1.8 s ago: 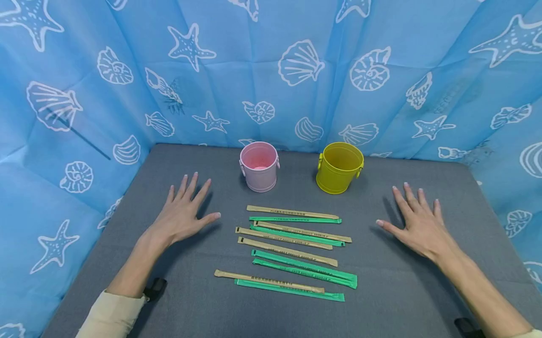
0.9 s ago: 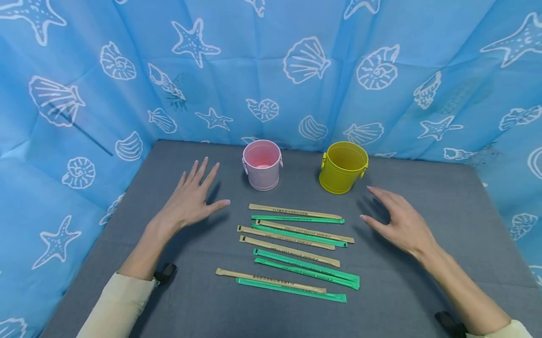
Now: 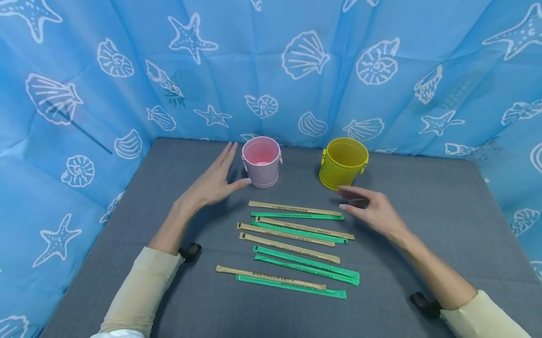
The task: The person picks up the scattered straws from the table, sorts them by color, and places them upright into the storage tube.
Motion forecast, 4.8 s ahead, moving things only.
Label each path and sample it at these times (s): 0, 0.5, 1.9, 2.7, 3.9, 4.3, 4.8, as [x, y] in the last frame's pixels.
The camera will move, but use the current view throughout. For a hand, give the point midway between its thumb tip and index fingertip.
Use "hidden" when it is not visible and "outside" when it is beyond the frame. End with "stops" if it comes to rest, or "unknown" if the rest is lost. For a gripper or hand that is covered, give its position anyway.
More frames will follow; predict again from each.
brown paper-wrapped straw: [295, 208] [295, 208] [292, 205] [296, 198] [317, 150] [304, 149] [296, 147]
left hand: [248, 161] [256, 158] [263, 148] stops
right hand: [345, 198] [331, 204] [317, 210] [325, 202] [347, 149] [331, 144] [319, 141]

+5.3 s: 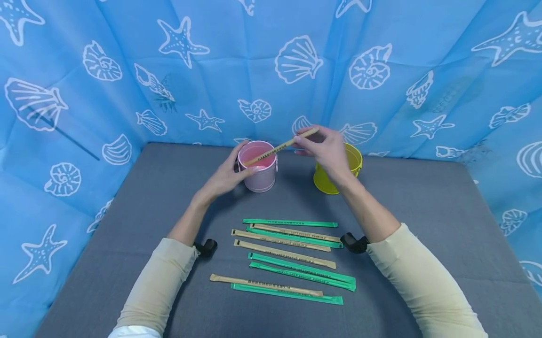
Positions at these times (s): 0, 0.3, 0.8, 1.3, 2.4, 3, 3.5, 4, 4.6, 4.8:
right hand: [301, 136] [296, 139] [289, 144] [300, 143] [334, 188] [347, 209] [343, 229] [336, 236] stops

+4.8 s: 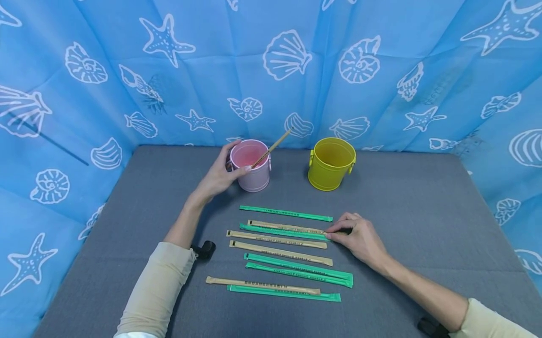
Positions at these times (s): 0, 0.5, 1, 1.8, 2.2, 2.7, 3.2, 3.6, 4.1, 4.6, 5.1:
brown paper-wrapped straw: [296, 228] [297, 223] [298, 193] [303, 156] [297, 150] [283, 152] [274, 148] stops
right hand: [331, 235] [336, 228] [343, 201] [345, 152] [329, 145] [310, 146] [292, 136] [286, 137] [292, 141] [303, 165] [315, 189]

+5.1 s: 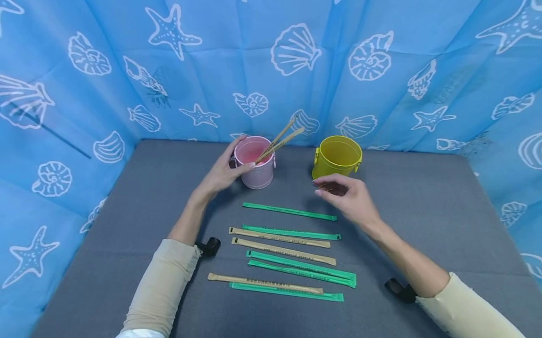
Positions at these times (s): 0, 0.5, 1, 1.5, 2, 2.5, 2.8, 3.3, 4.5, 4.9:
brown paper-wrapped straw: [279, 238] [279, 238] [279, 238] [279, 238] [279, 240] [282, 231] [291, 213] [307, 182] [301, 145] [284, 144]
green paper-wrapped straw: [291, 233] [291, 233] [291, 233] [291, 233] [291, 222] stops
right hand: [321, 188] [327, 212] [325, 234] [318, 244] [316, 245] [322, 233] [332, 218] [350, 181] [328, 138] [309, 133]

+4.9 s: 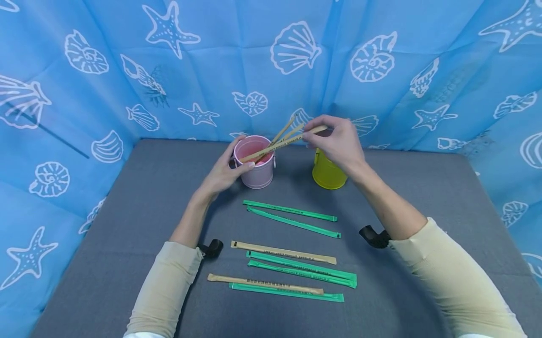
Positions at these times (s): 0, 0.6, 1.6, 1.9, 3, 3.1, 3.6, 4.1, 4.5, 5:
brown paper-wrapped straw: [284, 144] [280, 138] [276, 136] stops
right hand: [309, 133] [296, 127] [305, 137] [311, 150] [331, 215] [332, 221] [329, 240] [324, 253] [320, 259] [326, 249]

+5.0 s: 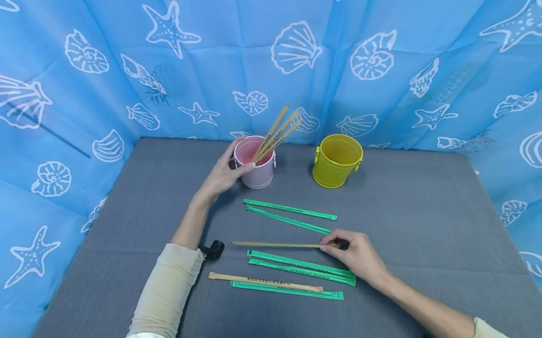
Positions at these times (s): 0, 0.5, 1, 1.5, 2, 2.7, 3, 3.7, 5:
brown paper-wrapped straw: [286, 245] [293, 217] [307, 186] [316, 168] [318, 155] [297, 146] [291, 142] [279, 141] [279, 143]
right hand: [326, 248] [338, 223] [357, 194] [359, 168] [360, 146] [328, 136] [320, 132] [304, 124] [311, 139]

